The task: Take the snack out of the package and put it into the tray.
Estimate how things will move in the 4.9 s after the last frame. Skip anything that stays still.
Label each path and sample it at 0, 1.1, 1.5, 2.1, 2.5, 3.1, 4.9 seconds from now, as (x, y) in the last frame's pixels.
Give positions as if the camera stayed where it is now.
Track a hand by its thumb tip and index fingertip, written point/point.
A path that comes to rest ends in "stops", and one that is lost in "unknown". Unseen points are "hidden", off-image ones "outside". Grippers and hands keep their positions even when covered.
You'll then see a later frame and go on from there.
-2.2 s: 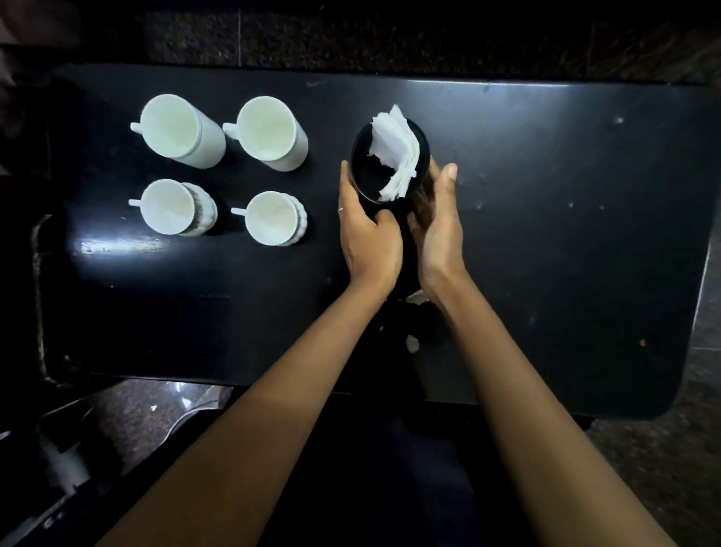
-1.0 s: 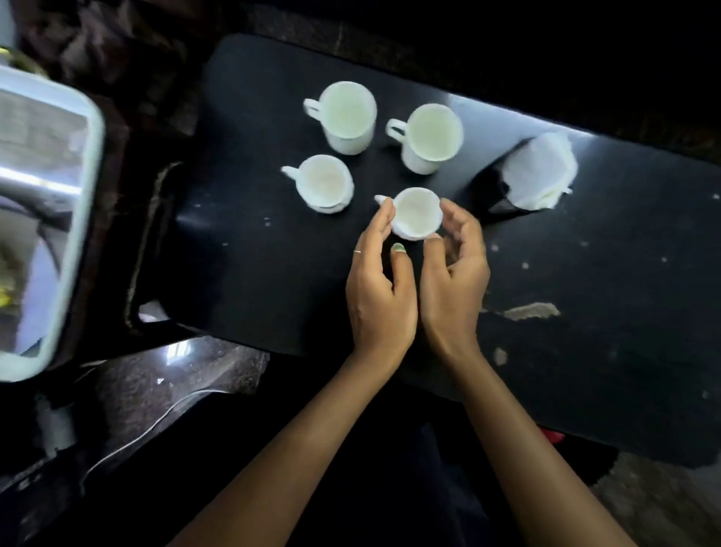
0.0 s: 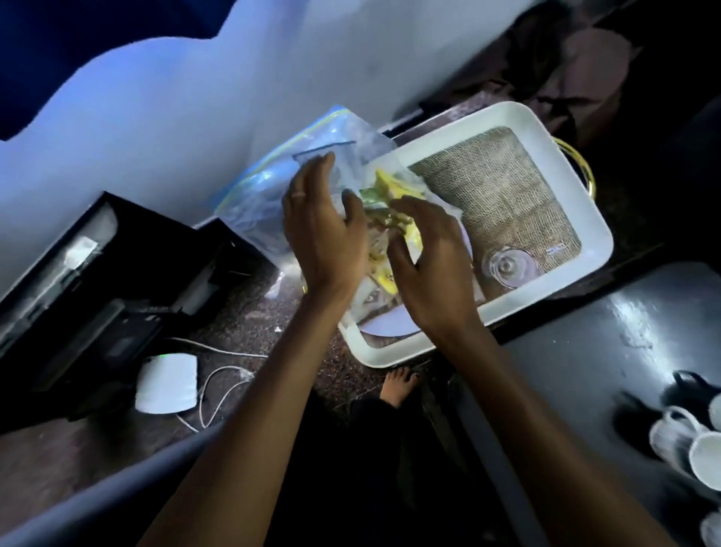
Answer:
clear zip bag with blue seal: (327, 197) (351, 162) (422, 91) (486, 290) (469, 332) (487, 312) (448, 267)
yellow Zoff soya chunks packet: (389, 226) (391, 265) (411, 274) (453, 292) (455, 309) hidden (385, 253)
green Tadka Mix snack packet: (374, 200) hidden hidden hidden hidden hidden (469, 229)
maroon Haldiram's Mixture packet: hidden hidden hidden hidden (399, 325) hidden (418, 313)
left hand: (343, 195)/(328, 159) (323, 133)/(317, 138) (433, 176)/(422, 162) (421, 223)/(427, 238) (296, 193)/(306, 189) (547, 335)/(425, 306) (374, 283)/(372, 293)
right hand: (398, 239)/(396, 206) (409, 183)/(397, 173) (411, 154)/(426, 151) (513, 259)/(506, 242) (678, 244)/(644, 207) (589, 317)/(563, 233) unknown

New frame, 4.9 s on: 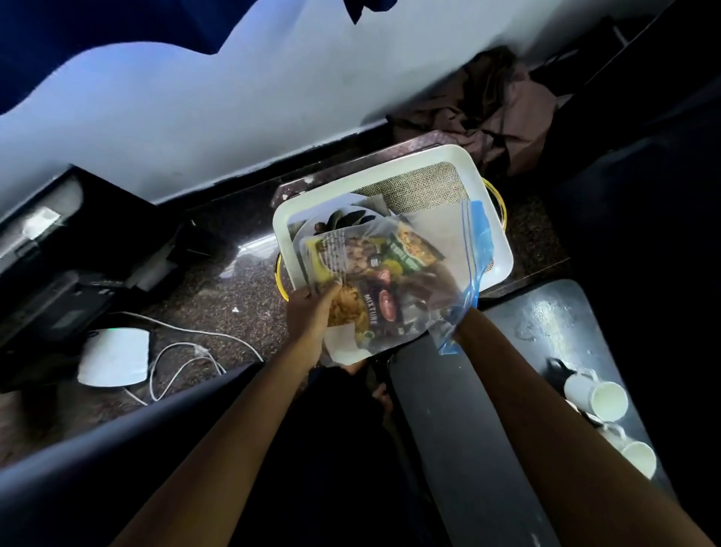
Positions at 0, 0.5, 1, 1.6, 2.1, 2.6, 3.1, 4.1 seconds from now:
clear zip bag with blue seal: (394, 276) (414, 281) (399, 263) (350, 264) (354, 274) (380, 276) (370, 257) (324, 266)
yellow Zoff soya chunks packet: (347, 255) (362, 259) (352, 258) (301, 264) (309, 272) (327, 261) (314, 262) (286, 271)
green Tadka Mix snack packet: (412, 248) (428, 247) (444, 228) (461, 249) (466, 246) stops
maroon Haldiram's Mixture packet: (370, 307) (383, 311) (380, 303) (334, 303) (343, 314) (352, 317) (372, 303) (430, 188)
left hand: (338, 281)/(335, 288) (367, 282)/(358, 279) (362, 282)/(352, 276) (307, 291)/(303, 284) (322, 294)/(315, 289) (331, 297)/(318, 279) (314, 279)/(313, 279) (276, 288)/(275, 280)

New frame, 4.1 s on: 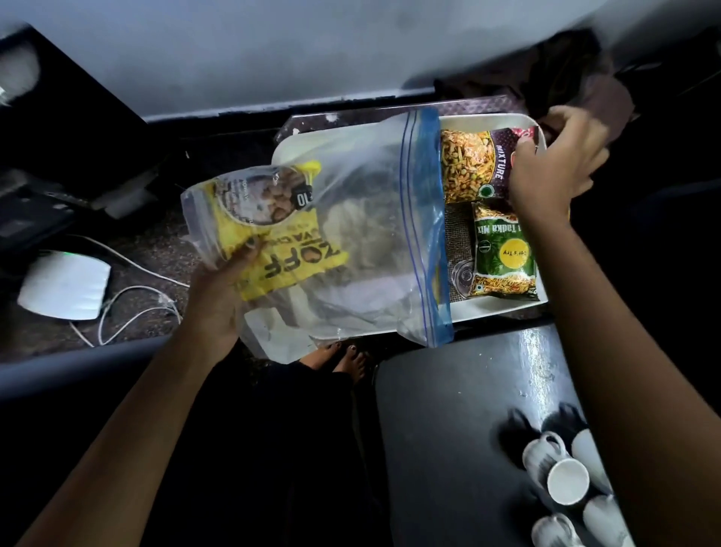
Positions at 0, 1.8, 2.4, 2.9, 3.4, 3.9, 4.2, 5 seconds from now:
clear zip bag with blue seal: (327, 231) (317, 218) (262, 234) (263, 240) (256, 240) (339, 246) (444, 276) (593, 343)
yellow Zoff soya chunks packet: (276, 226) (413, 218) (439, 243) (419, 234) (408, 236) stops
left hand: (257, 245)/(258, 235) (221, 205)/(242, 219) (167, 231)/(182, 247) (169, 236)/(188, 252) (133, 223)/(144, 227) (344, 230)/(368, 229) (404, 258)/(377, 214) (495, 328)/(483, 276)
right hand: (532, 140)/(554, 111) (416, 256)/(422, 244) (437, 258)/(450, 244) (387, 245)/(442, 207) (404, 237)/(412, 198) (367, 228)/(367, 215) (458, 262)/(453, 242) (491, 401)/(493, 360)

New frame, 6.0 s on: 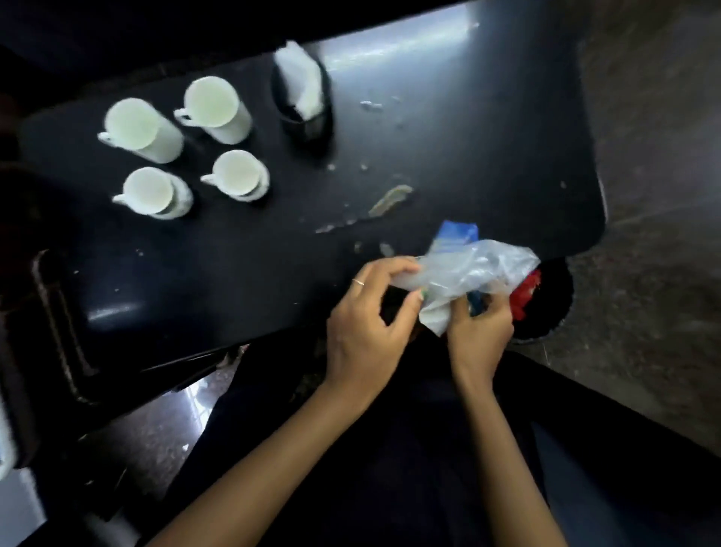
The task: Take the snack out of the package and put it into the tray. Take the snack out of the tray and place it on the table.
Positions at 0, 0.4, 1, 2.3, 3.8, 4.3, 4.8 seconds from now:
clear zip bag with blue seal: (471, 268) (574, 300) (529, 311) (496, 314) stops
yellow Zoff soya chunks packet: outside outside outside outside outside outside (54, 306)
left hand: (418, 290)/(414, 262) (555, 321)/(549, 303) (521, 314)/(509, 290) (188, 286)/(190, 258) outside outside (51, 288)/(58, 278)
right hand: (460, 292)/(470, 278) (582, 331)/(590, 314) (562, 334)/(572, 334) (238, 256)/(204, 251) outside outside (65, 294)/(81, 284)

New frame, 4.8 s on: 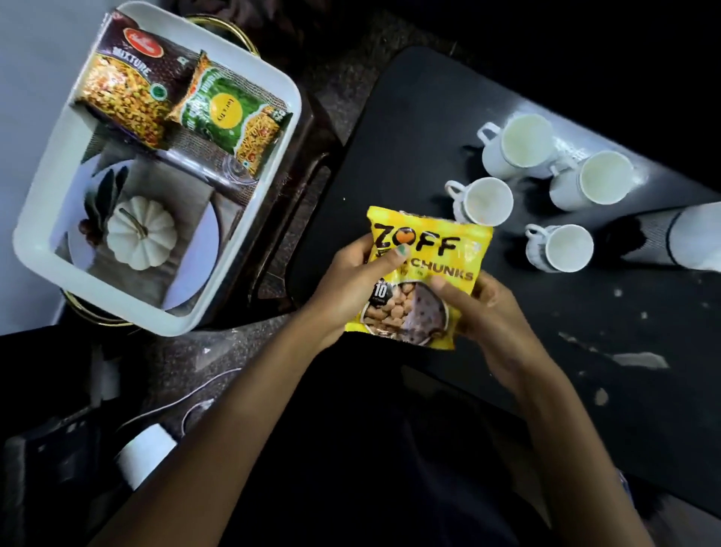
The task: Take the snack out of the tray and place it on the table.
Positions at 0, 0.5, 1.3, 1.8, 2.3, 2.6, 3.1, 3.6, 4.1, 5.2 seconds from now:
yellow Zoff soya chunks packet: (417, 279) (445, 297) (445, 289) (446, 277) (442, 276) (445, 274) (385, 277) stops
green Tadka Mix snack packet: (229, 113) (229, 113) (229, 113) (229, 113) (229, 113) (229, 113) (229, 113) (218, 117) (235, 130) (520, 360)
left hand: (408, 250)/(415, 244) (411, 227)/(414, 260) (444, 253)/(424, 261) (432, 306)/(447, 270) (430, 311)/(446, 269) (422, 306)/(436, 267) (261, 192)/(242, 161) (220, 118)/(221, 127) (235, 123)/(240, 128) (504, 375)/(491, 349)
right hand: (434, 276)/(425, 264) (464, 256)/(459, 285) (489, 271)/(474, 281) (431, 321)/(457, 284) (425, 316)/(453, 283) (418, 321)/(440, 283) (286, 187)/(288, 151) (230, 148)/(244, 86) (247, 156)/(258, 142) (536, 330)/(572, 301)

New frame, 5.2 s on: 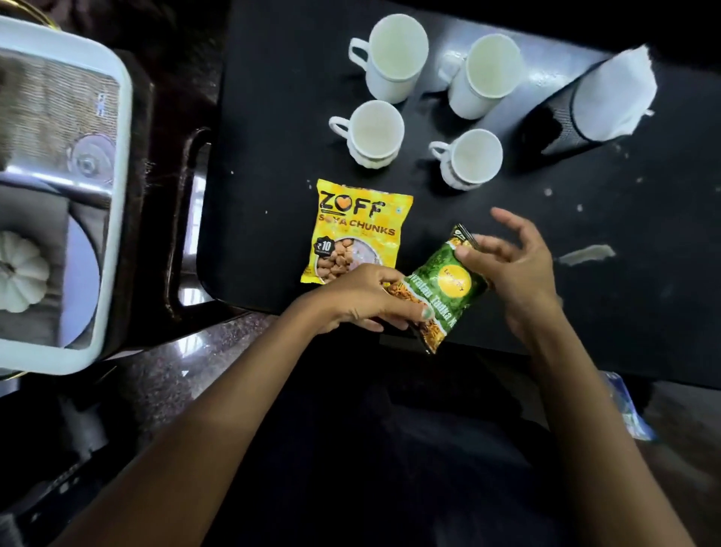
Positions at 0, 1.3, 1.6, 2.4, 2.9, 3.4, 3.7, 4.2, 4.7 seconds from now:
green Tadka Mix snack packet: (442, 288) (422, 235) (396, 229) (276, 202) (276, 202) (276, 202) (276, 202) (276, 202) hidden
maroon Haldiram's Mixture packet: outside outside outside outside outside (4, 86) (137, 106) (306, 203) (425, 225)
left hand: (432, 308)/(420, 286) (354, 257)/(350, 204) (343, 255)/(338, 201) (146, 166)/(147, 137) outside outside (80, 164)/(74, 159) (288, 150)/(292, 152) (420, 208)/(419, 211)
right hand: (458, 251)/(490, 211) (383, 265)/(406, 223) (363, 261)/(385, 218) (232, 212)/(237, 178) outside outside/(33, 107) (98, 116)/(136, 105) (299, 170)/(301, 152) (452, 230)/(452, 208)

